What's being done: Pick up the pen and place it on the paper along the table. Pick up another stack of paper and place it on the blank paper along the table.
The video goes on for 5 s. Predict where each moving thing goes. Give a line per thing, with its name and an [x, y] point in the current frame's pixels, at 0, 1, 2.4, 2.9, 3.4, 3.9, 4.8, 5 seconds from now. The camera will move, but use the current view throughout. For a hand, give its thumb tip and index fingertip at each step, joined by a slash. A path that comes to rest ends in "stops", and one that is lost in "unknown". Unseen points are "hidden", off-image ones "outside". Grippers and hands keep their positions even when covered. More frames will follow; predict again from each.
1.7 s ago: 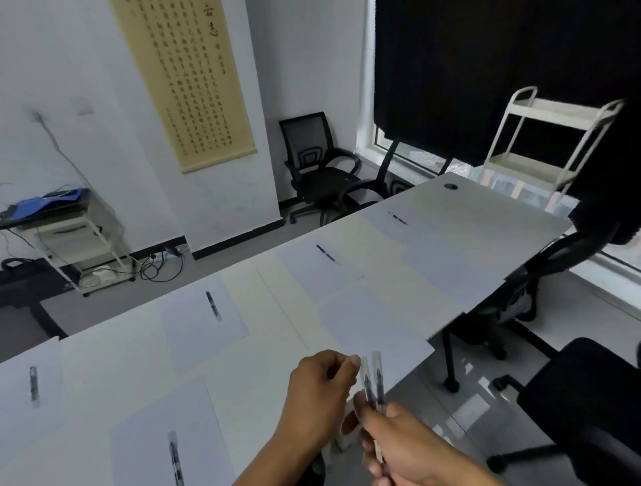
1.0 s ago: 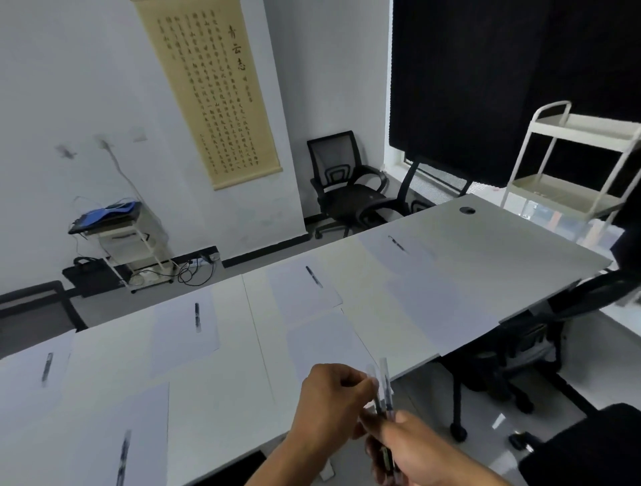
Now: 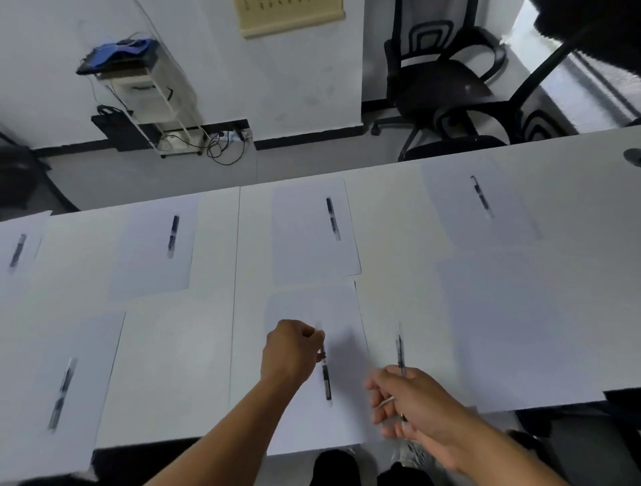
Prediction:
black and clear pen: [325, 369] [317, 365] [318, 354] stops
black and clear pen: [402, 366] [404, 351] [541, 337] [538, 327] [521, 317] [520, 314] hidden hidden
left hand: [312, 338]/[305, 353] [308, 334]/[305, 345] [488, 339]/[477, 321] [481, 353]/[469, 299] [475, 349]/[468, 301] [475, 349]/[469, 301] [433, 294]/[410, 235] [380, 271]/[343, 204]
right hand: [375, 381]/[368, 393] [378, 365]/[372, 379] [543, 344]/[534, 360] [546, 346]/[559, 353] [528, 331]/[530, 331] [526, 331]/[534, 334] [487, 282]/[497, 263] [438, 254]/[450, 226]

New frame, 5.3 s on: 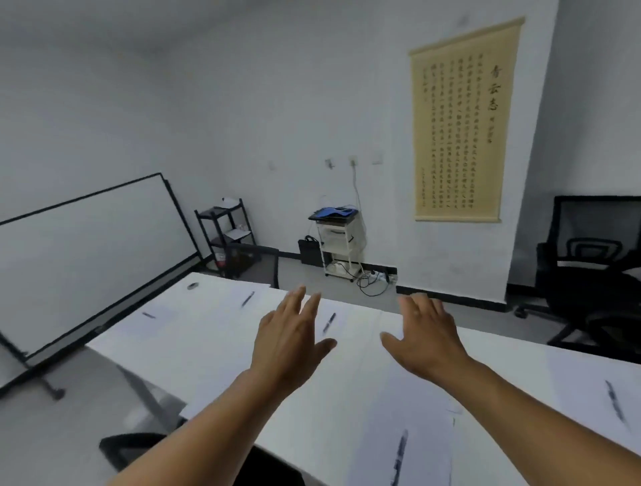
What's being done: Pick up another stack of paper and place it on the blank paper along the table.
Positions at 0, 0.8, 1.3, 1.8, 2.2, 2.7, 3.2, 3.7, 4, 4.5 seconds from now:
left hand: [337, 334]/[317, 284] outside outside outside outside outside outside outside outside [4, 182]/[5, 173]
right hand: [382, 331]/[401, 312] outside outside outside outside outside outside outside outside [25, 179]/[41, 166]

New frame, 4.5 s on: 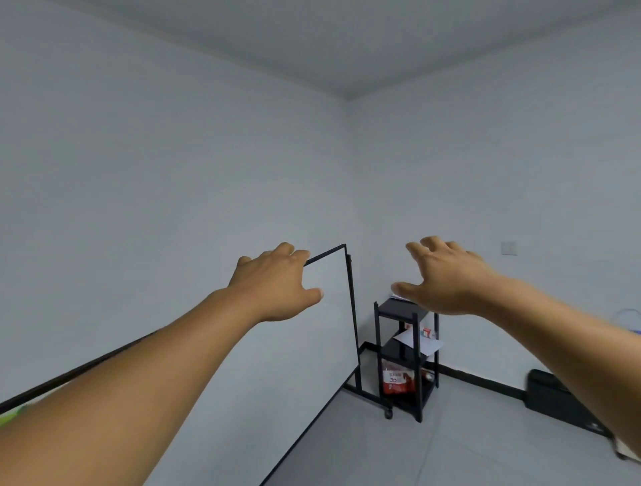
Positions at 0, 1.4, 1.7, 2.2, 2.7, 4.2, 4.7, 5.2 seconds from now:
stack of printed documents: [399, 298] [399, 298] [399, 298] [399, 298] [399, 298] [418, 299] [411, 294] [380, 264]
left hand: [321, 286]/[307, 253] [438, 236]/[432, 224] [441, 236]/[434, 227] [430, 240]/[423, 236] [414, 259]/[406, 259] [412, 292]/[410, 300] [405, 292]/[403, 292] [377, 258]/[378, 258]
right hand: [390, 282]/[410, 244] [468, 234]/[477, 223] [466, 234]/[473, 226] [445, 236]/[449, 231] [423, 256]/[423, 253] [418, 291]/[417, 290] [414, 284]/[411, 283] [389, 252]/[385, 249]

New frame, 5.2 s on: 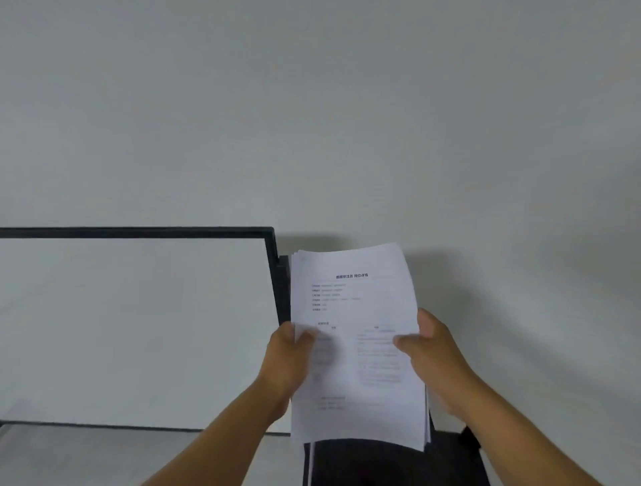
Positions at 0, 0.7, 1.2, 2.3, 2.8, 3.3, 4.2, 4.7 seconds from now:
stack of printed documents: [357, 346] [59, 185] outside hidden hidden hidden hidden hidden
left hand: [309, 332]/[318, 334] outside unknown
right hand: [400, 342]/[390, 321] [163, 168]/[143, 157] outside unknown

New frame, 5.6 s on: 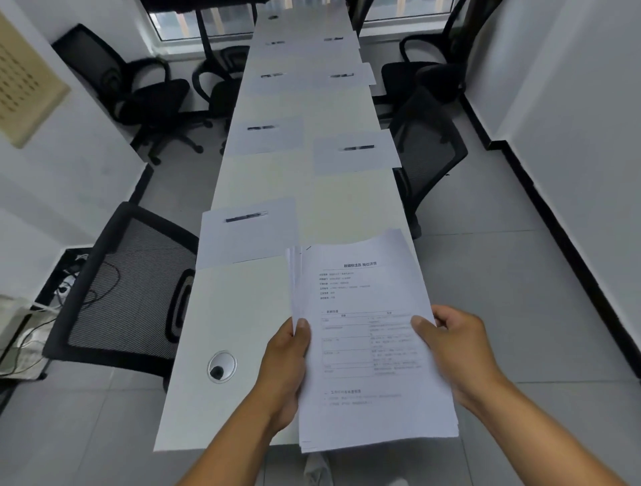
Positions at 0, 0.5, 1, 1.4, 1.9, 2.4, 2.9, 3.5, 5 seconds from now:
stack of printed documents: [369, 341] [350, 370] [302, 382] [285, 371] [300, 382] [312, 378] [307, 371] [275, 364] outside
stapled printed handout: hidden hidden [382, 366] [405, 361] [401, 361] [406, 362] [400, 347] stops
left hand: [303, 317]/[322, 317] [285, 349]/[302, 346] [263, 359]/[280, 355] [236, 358]/[249, 349] [250, 366]/[266, 362] [261, 359]/[276, 355] [253, 349]/[270, 347] [213, 349]/[234, 342] outside
right hand: [418, 317]/[408, 317] [397, 343]/[400, 343] [419, 348]/[418, 349] [447, 344]/[448, 348] [435, 343]/[437, 349] [433, 347]/[438, 347] [388, 341]/[387, 345] [320, 333]/[316, 348] outside

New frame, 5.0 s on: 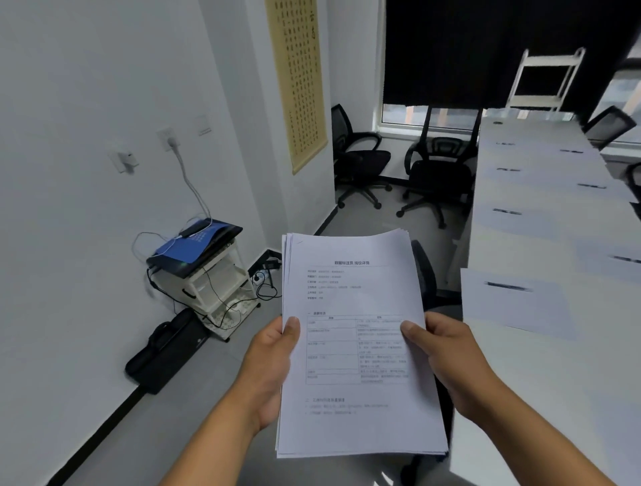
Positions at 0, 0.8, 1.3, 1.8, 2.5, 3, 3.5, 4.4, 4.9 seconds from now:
stack of printed documents: [357, 343] [345, 238] [382, 204] [402, 177] [452, 195] [487, 218] [494, 233] [492, 245] [492, 245]
left hand: [295, 322]/[313, 318] [312, 216]/[324, 222] [357, 183]/[366, 190] [393, 158]/[402, 165] [453, 176]/[458, 184] [498, 202]/[501, 211] [510, 221]/[512, 229] [507, 227]/[509, 235] [507, 226]/[508, 234]
right hand: [405, 322]/[399, 333] [380, 230]/[374, 237] [410, 198]/[407, 210] [426, 178]/[417, 179] [470, 206]/[461, 205] [503, 230]/[490, 236] [507, 248]/[507, 244] [521, 326]/[509, 326] [524, 339]/[510, 339]

